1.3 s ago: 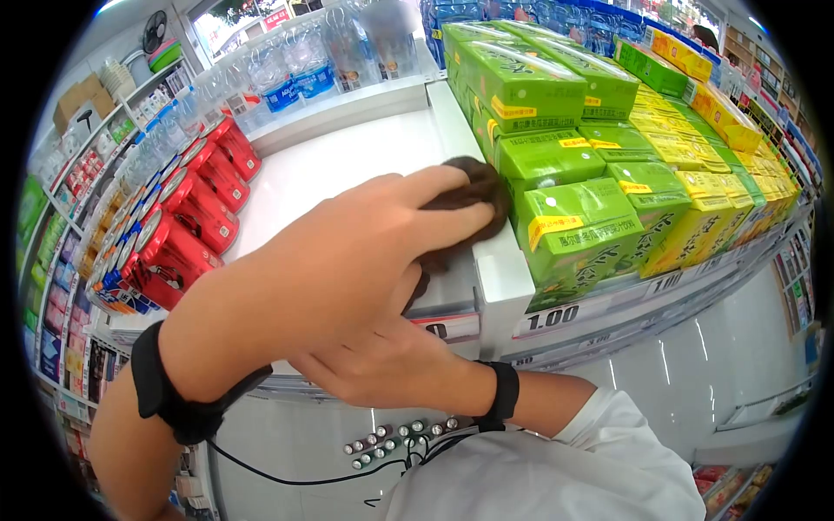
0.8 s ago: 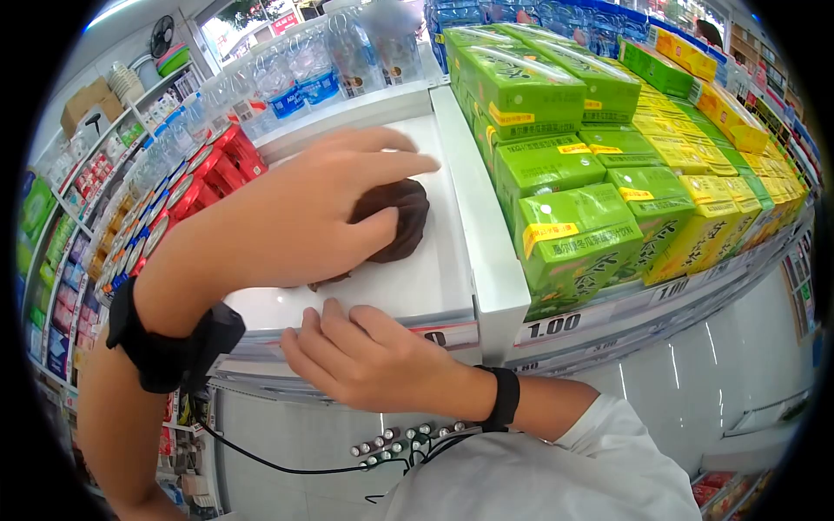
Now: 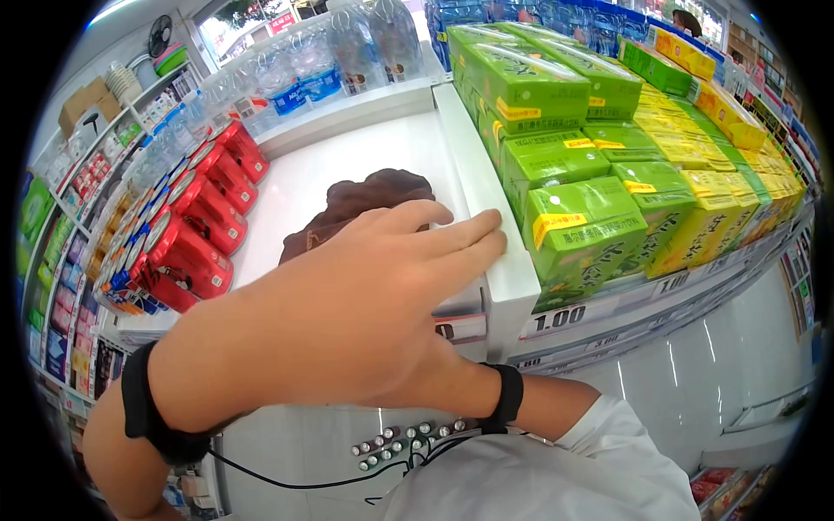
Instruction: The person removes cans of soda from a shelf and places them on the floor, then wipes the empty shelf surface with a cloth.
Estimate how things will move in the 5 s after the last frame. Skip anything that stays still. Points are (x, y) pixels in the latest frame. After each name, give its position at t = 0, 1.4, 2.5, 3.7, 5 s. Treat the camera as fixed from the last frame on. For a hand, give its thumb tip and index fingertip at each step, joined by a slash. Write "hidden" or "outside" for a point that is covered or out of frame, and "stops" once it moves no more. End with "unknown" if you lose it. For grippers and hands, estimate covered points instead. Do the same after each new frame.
dark brown cloth: (365, 206) (397, 157) (376, 255) (464, 279) (438, 266)
left hand: (399, 294)/(489, 234) (425, 139)/(431, 130) (422, 230)/(432, 208) (437, 271)/(438, 256) (438, 273)/(449, 246)
right hand: (325, 361)/(302, 326) (316, 333)/(312, 326) (315, 343)/(309, 325) (325, 345)/(324, 330) (327, 342)/(314, 325)

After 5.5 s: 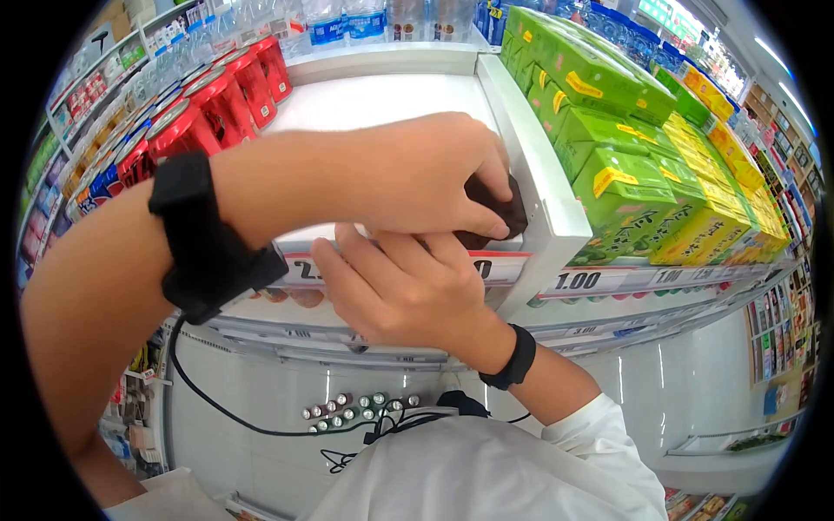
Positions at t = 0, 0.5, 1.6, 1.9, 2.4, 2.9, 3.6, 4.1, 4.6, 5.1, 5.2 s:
dark brown cloth: (493, 211) (483, 199) (441, 186) (437, 162) (448, 160) (436, 114) (457, 102) (453, 122) (441, 190) (475, 197) (479, 196)
left hand: (487, 219)/(492, 197) (485, 211)/(494, 201) (498, 161)/(487, 143) (488, 144)/(486, 134) (486, 133)/(484, 122) (471, 91)/(475, 88) (473, 77)/(472, 72) (475, 107)/(481, 74) (492, 181)/(498, 125) (468, 193)/(502, 161) (471, 193)/(504, 166)
right hand: (347, 272)/(337, 245) (348, 277)/(337, 240) (351, 271)/(344, 243) (347, 272)/(341, 240) (353, 272)/(340, 237) (357, 273)/(342, 236) (354, 265)/(343, 237) (346, 265)/(341, 240) (337, 287)/(339, 238) outside outside

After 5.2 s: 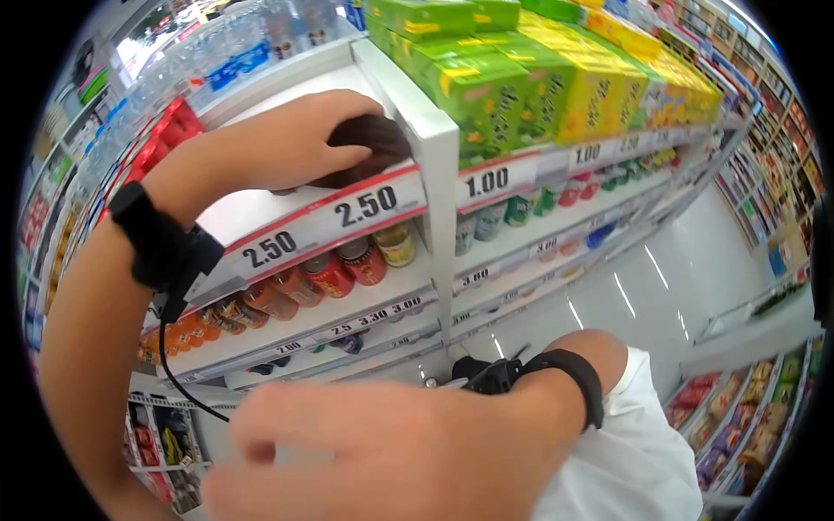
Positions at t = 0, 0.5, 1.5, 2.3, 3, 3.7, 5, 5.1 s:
dark brown cloth: (365, 146) (340, 169) (331, 122) (329, 101) (350, 140) (280, 152) (259, 141) (260, 144)
left hand: (356, 145)/(378, 116) (382, 149)/(380, 115) (353, 87)/(351, 78) (336, 69)/(338, 69) (368, 124)/(374, 107) (294, 121)/(303, 107) (282, 106)/(272, 97) (280, 107)/(270, 103)
right hand: outside (457, 519)/outside (383, 178)/(363, 164) (373, 196)/(355, 175) (368, 193)/(353, 178) (371, 196)/(354, 182) (384, 197)/(366, 196) (384, 205)/(359, 199)

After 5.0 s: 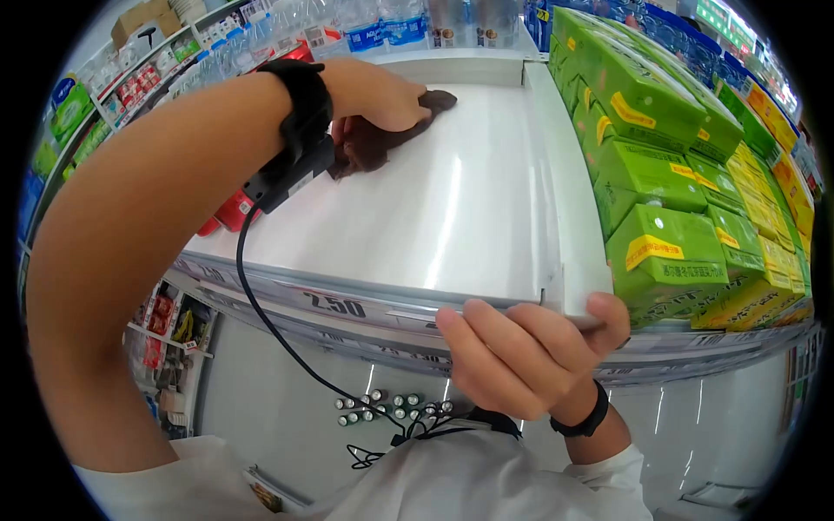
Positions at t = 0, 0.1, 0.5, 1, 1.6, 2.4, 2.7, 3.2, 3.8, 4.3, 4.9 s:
dark brown cloth: (382, 137) (383, 139) (454, 174) (447, 209) (450, 263) (468, 204) (467, 161) (466, 128) (387, 170) (327, 226) (317, 215)
left hand: (420, 110)/(414, 90) (420, 108)/(411, 94) (509, 146)/(519, 119) (491, 191)/(512, 150) (482, 256)/(508, 215) (496, 166)/(522, 141) (497, 119)/(513, 99) (496, 91)/(480, 82) (359, 122)/(341, 126) (342, 218)/(368, 173) (308, 235)/(342, 182)
right hand: (486, 332)/(466, 324) (481, 341)/(457, 320) (479, 341)/(457, 311) (475, 332)/(456, 304) (473, 332)/(459, 306) (481, 343)/(465, 319) (486, 337)/(472, 317) (483, 347)/(457, 323) (474, 345)/(461, 323) (479, 330)/(457, 308) (472, 343)/(458, 309)

